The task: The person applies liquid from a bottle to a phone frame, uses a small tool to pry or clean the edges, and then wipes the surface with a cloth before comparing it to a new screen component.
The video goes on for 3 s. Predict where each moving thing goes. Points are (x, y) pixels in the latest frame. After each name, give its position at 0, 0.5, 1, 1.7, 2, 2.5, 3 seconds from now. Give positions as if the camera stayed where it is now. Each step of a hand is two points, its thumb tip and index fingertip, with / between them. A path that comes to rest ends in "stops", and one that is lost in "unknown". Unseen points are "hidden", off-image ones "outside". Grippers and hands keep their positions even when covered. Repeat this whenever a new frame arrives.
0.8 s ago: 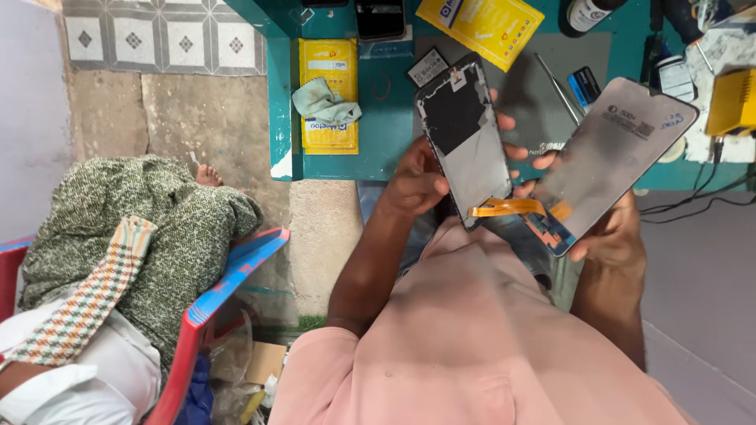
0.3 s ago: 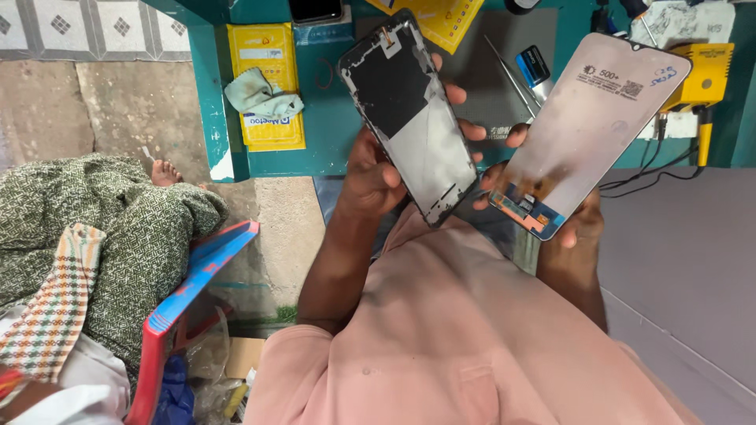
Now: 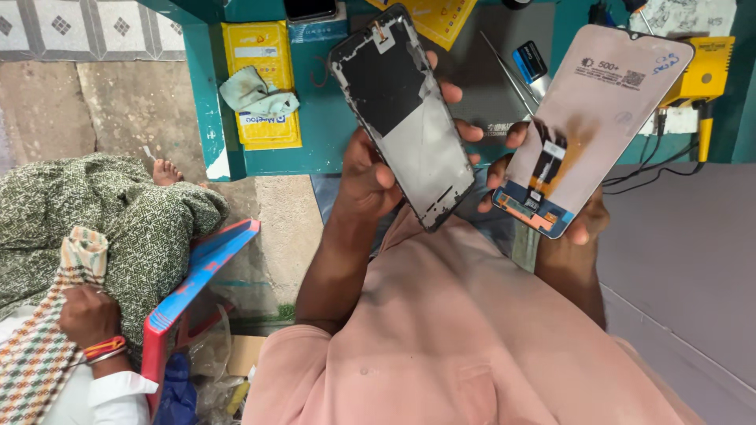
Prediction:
black and grey phone frame: (403, 118) (445, 141) (459, 157) (472, 172) (481, 175) (447, 95) (464, 88)
phone screen with flex cable: (589, 128) (597, 126) (585, 111) (604, 110) (608, 103) (619, 105) (583, 78)
left hand: (384, 179)/(425, 63) (421, 198)/(479, 87) (429, 194)/(488, 114) (445, 226)/(499, 161) (459, 228)/(496, 140) (482, 127)/(441, 53) (491, 114)/(418, 54)
right hand: (584, 234)/(539, 121) (610, 227)/(532, 126) (563, 221)/(556, 105) (570, 193)/(583, 113) (563, 174)/(592, 102) (600, 197)/(581, 104) (628, 146)/(560, 85)

